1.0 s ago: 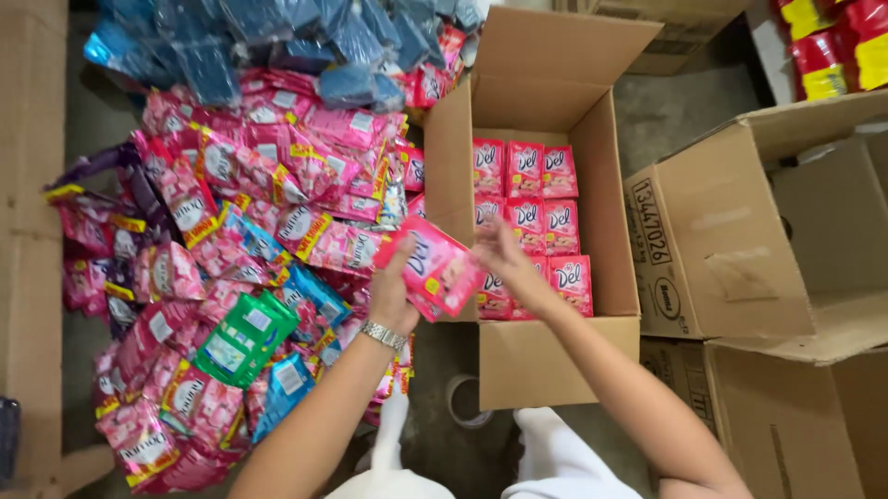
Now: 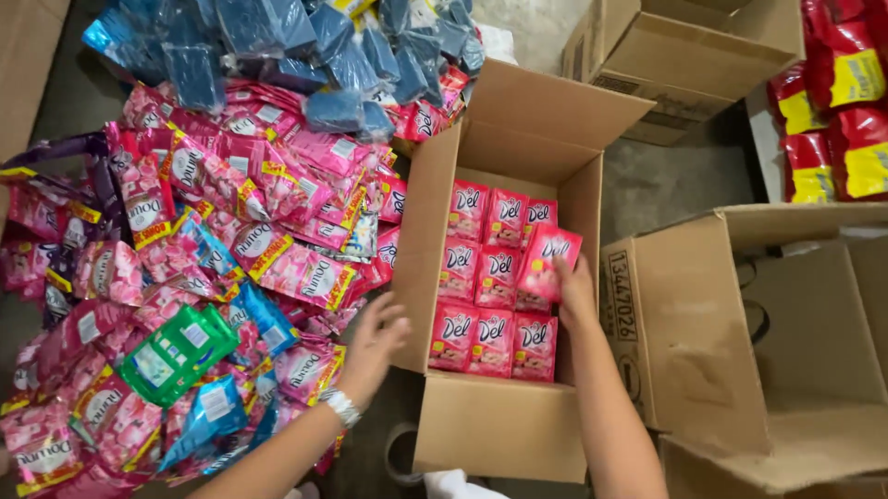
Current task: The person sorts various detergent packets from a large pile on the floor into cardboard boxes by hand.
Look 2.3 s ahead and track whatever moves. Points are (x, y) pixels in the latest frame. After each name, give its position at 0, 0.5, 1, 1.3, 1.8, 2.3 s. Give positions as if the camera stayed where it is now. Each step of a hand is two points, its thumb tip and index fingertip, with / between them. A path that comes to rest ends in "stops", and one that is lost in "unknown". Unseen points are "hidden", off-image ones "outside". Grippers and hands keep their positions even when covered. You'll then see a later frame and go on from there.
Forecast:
pink Del packet bundle: (548, 262) (547, 226) (556, 217) (541, 233) (512, 247) (512, 247)
left hand: (403, 323)/(391, 295) (340, 348)/(321, 321) (305, 357)/(283, 331) (281, 362)/(255, 338) (236, 406)/(210, 380) (240, 419)/(235, 402)
right hand: (556, 256)/(559, 247) (559, 226)/(572, 209) (535, 220)/(545, 198) (503, 220)/(506, 190) (301, 297)/(311, 292) (311, 326)/(304, 319)

